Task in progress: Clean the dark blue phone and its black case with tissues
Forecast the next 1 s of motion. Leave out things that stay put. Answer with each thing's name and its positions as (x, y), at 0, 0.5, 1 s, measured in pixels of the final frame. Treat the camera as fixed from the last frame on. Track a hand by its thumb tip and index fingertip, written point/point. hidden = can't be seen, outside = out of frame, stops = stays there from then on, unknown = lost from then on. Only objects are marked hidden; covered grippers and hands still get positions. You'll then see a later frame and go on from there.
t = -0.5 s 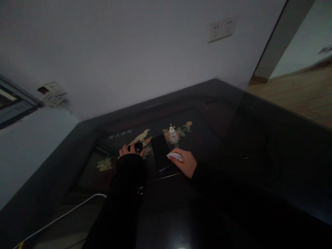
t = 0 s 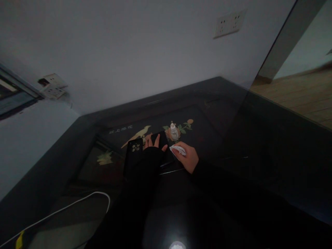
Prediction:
left hand: (165, 145)/(158, 135) (163, 144)/(160, 132) (166, 153)/(154, 132)

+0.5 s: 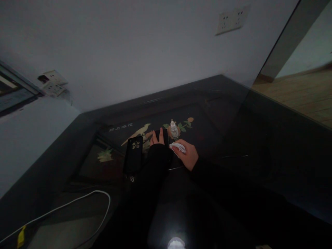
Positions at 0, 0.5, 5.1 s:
folded white tissue: (178, 147) (177, 148) (154, 159)
left hand: (163, 141)/(160, 130) (165, 150)/(154, 130) unknown
right hand: (173, 147)/(173, 148) (171, 148)/(171, 149) (154, 157)/(153, 157)

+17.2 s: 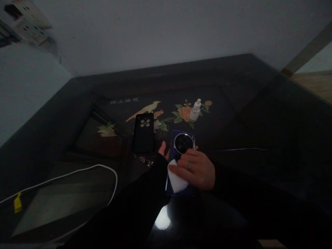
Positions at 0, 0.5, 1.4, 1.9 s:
dark blue phone: (181, 161) (178, 157) (170, 154) (167, 151)
folded white tissue: (177, 177) (178, 186) (181, 172) (180, 182)
left hand: (165, 141)/(185, 143) (163, 138)/(187, 139) (156, 135)/(178, 134) (152, 134)/(174, 130)
right hand: (174, 170)/(170, 169) (173, 176)/(171, 175) (180, 163)/(175, 163) (177, 172)/(174, 171)

